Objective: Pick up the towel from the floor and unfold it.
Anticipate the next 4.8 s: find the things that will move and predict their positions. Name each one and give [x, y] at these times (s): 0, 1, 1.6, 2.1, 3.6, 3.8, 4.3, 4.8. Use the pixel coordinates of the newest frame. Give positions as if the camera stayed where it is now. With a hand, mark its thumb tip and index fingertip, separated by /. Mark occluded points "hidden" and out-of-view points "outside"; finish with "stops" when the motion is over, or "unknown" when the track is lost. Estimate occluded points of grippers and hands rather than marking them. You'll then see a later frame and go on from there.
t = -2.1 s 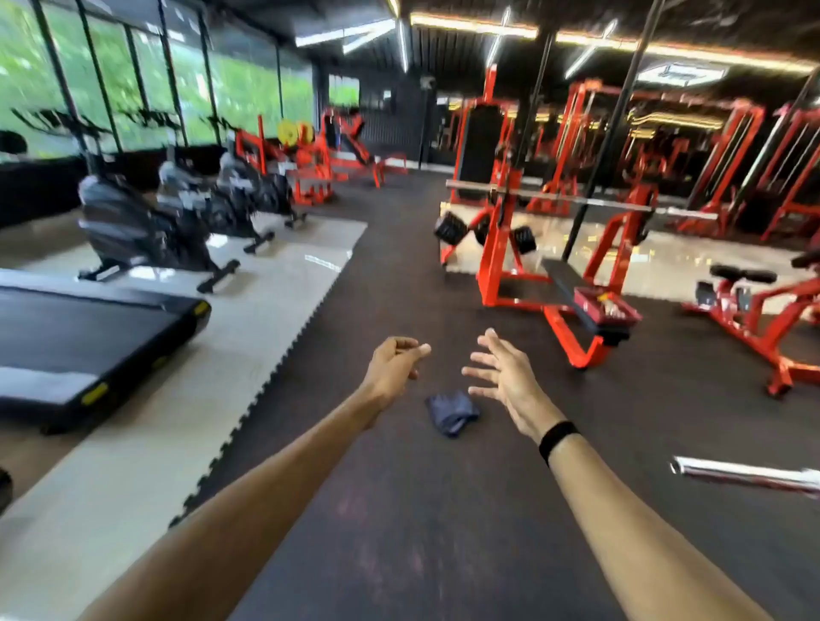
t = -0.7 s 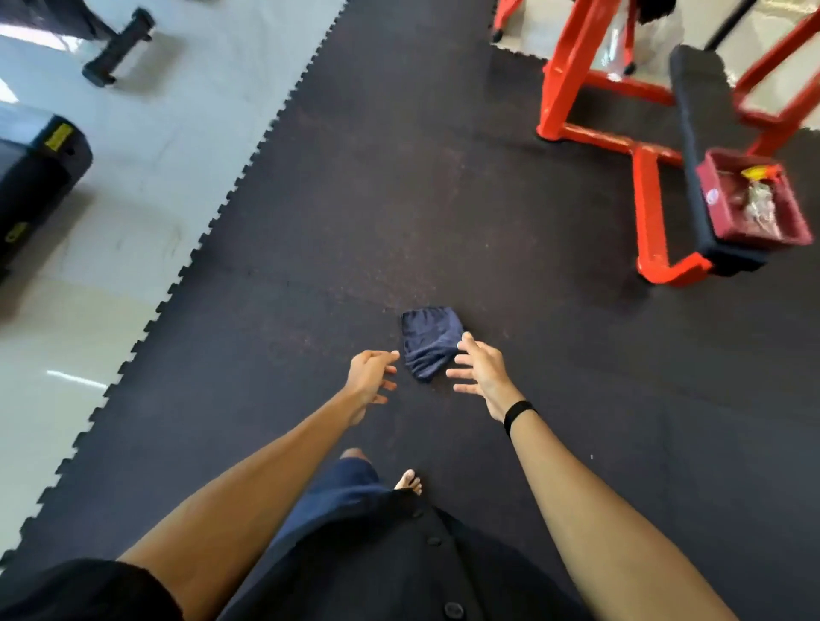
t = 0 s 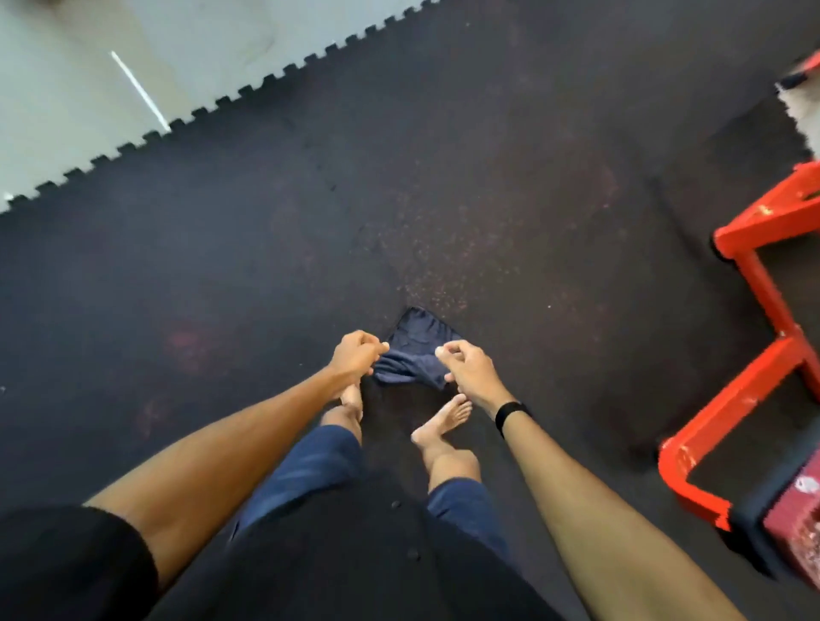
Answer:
dark navy towel with green underside: [415, 350] [417, 356] [428, 352] [397, 309] outside outside outside outside
left hand: [388, 345]/[382, 346] [416, 354]/[404, 345] [420, 363]/[423, 353] [351, 317]/[360, 313] unknown
right hand: [434, 350]/[438, 353] [422, 341]/[411, 323] [450, 350]/[445, 347] [419, 308]/[419, 299] outside outside outside outside

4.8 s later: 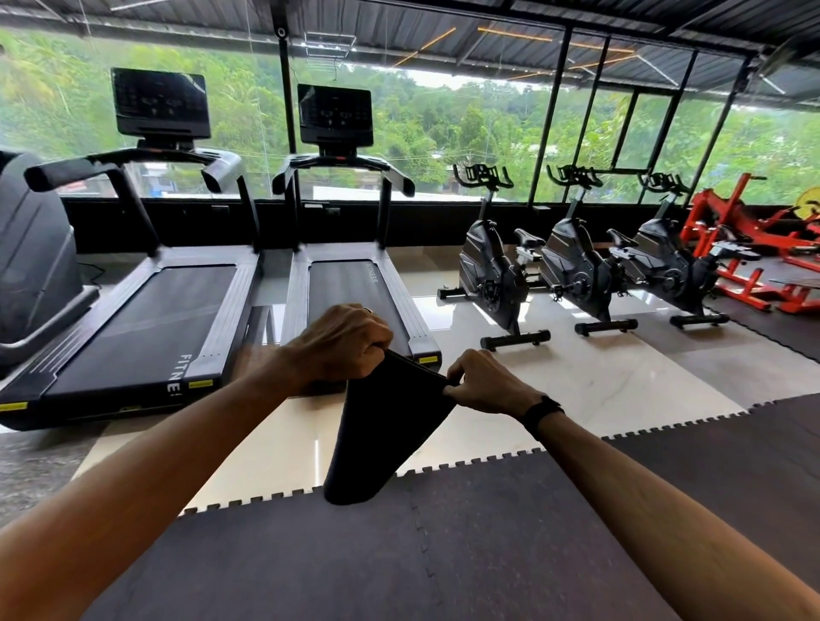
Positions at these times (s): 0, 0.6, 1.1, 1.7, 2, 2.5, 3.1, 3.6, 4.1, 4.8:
dark navy towel with green underside: [382, 420] [396, 423] [401, 412] [379, 356] [390, 396] [453, 307] [466, 261] [482, 233] [479, 199] [455, 185]
left hand: [372, 343]/[362, 352] [353, 351]/[346, 360] [343, 366]/[356, 354] [352, 340]/[359, 338] [357, 351]/[353, 344] [419, 292]/[419, 276] [441, 242]/[437, 240] [464, 218]/[459, 218] [464, 188]/[461, 187] [443, 176]/[439, 175]
right hand: [446, 389]/[458, 397] [458, 377]/[458, 378] [465, 365]/[463, 365] [415, 337]/[415, 335] [438, 350]/[446, 347] [489, 298]/[489, 284] [488, 250]/[493, 249] [501, 224]/[505, 221] [494, 195]/[496, 194] [465, 178]/[466, 177]

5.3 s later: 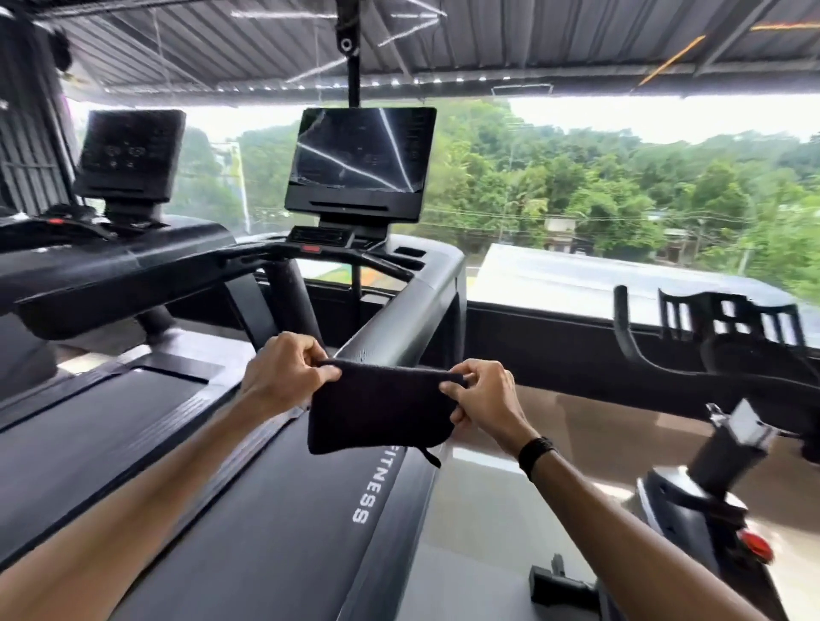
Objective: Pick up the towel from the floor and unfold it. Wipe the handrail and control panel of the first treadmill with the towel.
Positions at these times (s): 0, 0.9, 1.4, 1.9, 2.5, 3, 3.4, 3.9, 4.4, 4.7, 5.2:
dark navy towel with green underside: [383, 406] [372, 357] [383, 387] [409, 336] [376, 319] [422, 333] [393, 325] [428, 340] [412, 287] [442, 318] [413, 290]
left hand: [340, 372]/[326, 371] [334, 304]/[344, 315] [328, 307]/[349, 316] [334, 307]/[351, 323] [356, 302]/[377, 323] [380, 278]/[390, 309] [376, 284]/[385, 318] [384, 279]/[410, 303] [381, 259]/[399, 273] [395, 255]/[387, 275] [396, 265]/[417, 290]
right hand: [446, 386]/[449, 383] [358, 325]/[369, 328] [381, 359]/[391, 363] [402, 314]/[409, 324] [358, 308]/[371, 316] [424, 308]/[426, 320] [377, 316]/[384, 313] [428, 319]/[425, 336] [396, 278]/[403, 283] [440, 305]/[442, 310] [397, 281]/[402, 287]

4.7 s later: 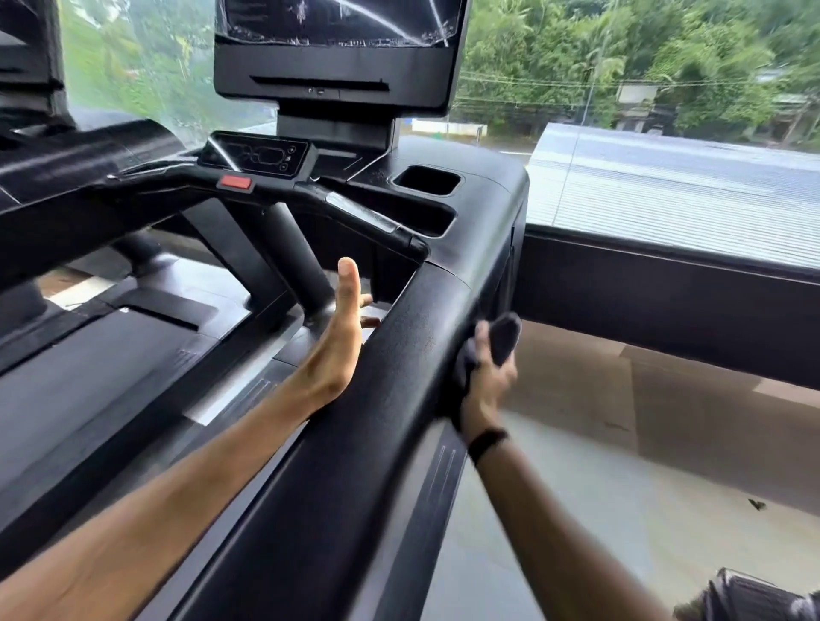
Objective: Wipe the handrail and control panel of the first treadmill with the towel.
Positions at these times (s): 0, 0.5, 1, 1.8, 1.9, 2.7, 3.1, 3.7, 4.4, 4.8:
dark navy towel with green underside: [480, 355] [412, 319] [483, 249] [503, 226] [506, 260] [507, 205] [512, 160] [531, 174] [530, 190] [521, 181]
left hand: [351, 250]/[359, 264] [367, 261]/[425, 307] [444, 217]/[428, 219] [472, 191]/[440, 192] [482, 194]/[444, 195] [498, 172]/[450, 164] [505, 154]/[468, 152] [505, 157]/[473, 159] [510, 166]/[477, 165] [508, 162]/[471, 159]
right hand: [479, 325]/[481, 333] [372, 301]/[389, 303] [477, 218]/[483, 229] [502, 200]/[500, 214] [515, 229]/[508, 248] [500, 180]/[500, 198] [499, 139]/[505, 148] [530, 150]/[532, 162] [530, 170]/[530, 182] [508, 157]/[516, 165]

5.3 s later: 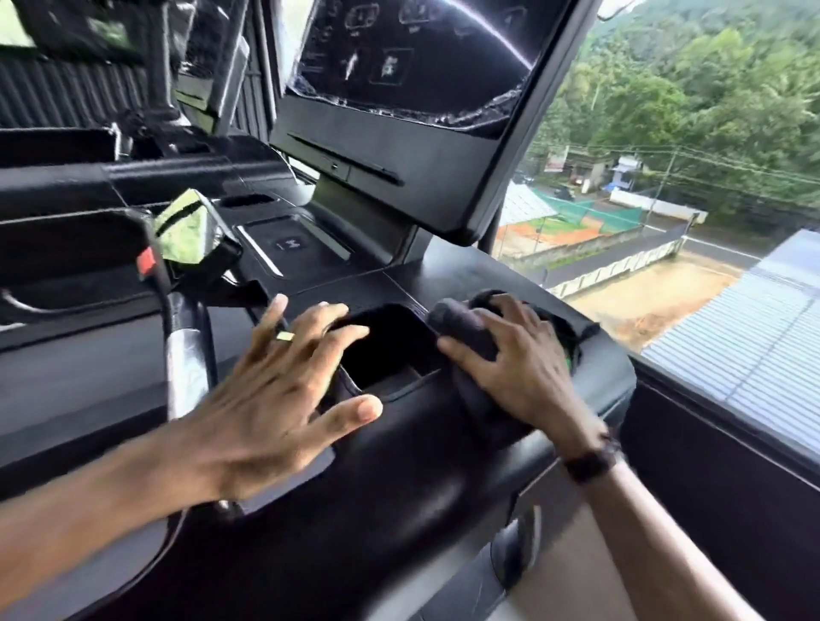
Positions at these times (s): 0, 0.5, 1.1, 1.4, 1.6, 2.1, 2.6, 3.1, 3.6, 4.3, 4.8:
dark navy towel with green underside: [497, 352] [427, 282] [341, 395] [439, 357] [381, 341] [400, 339] [376, 339] [328, 385] [140, 570] [164, 352] [186, 366]
left hand: [369, 401]/[370, 322] [290, 377]/[281, 303] [248, 368]/[254, 295] [264, 374]/[267, 304] [265, 373]/[264, 301] [262, 372]/[271, 308] [267, 354]/[276, 302] [192, 380]/[185, 325] outside outside outside
right hand: [446, 340]/[462, 322] [354, 269]/[401, 262] [294, 462]/[308, 407] [379, 372]/[412, 355] [301, 340]/[348, 337] [318, 363]/[388, 413] [350, 298]/[394, 360] [287, 392]/[301, 330] [41, 570]/[134, 432] [136, 357]/[196, 324] [154, 370]/[197, 335]

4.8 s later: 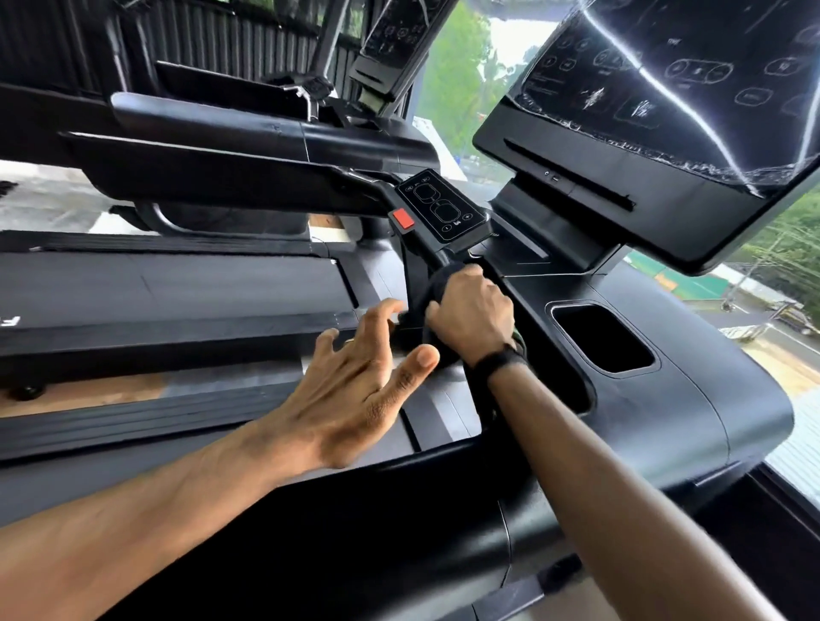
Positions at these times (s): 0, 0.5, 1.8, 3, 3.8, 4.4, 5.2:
dark navy towel with green underside: [455, 307] [470, 362] [516, 467] outside outside outside outside
left hand: [428, 353]/[411, 303] [433, 380]/[410, 320] [368, 432]/[360, 333] outside outside outside outside
right hand: [436, 304]/[466, 287] [445, 351]/[487, 333] [529, 401]/[492, 431] outside/[35, 557] outside outside outside

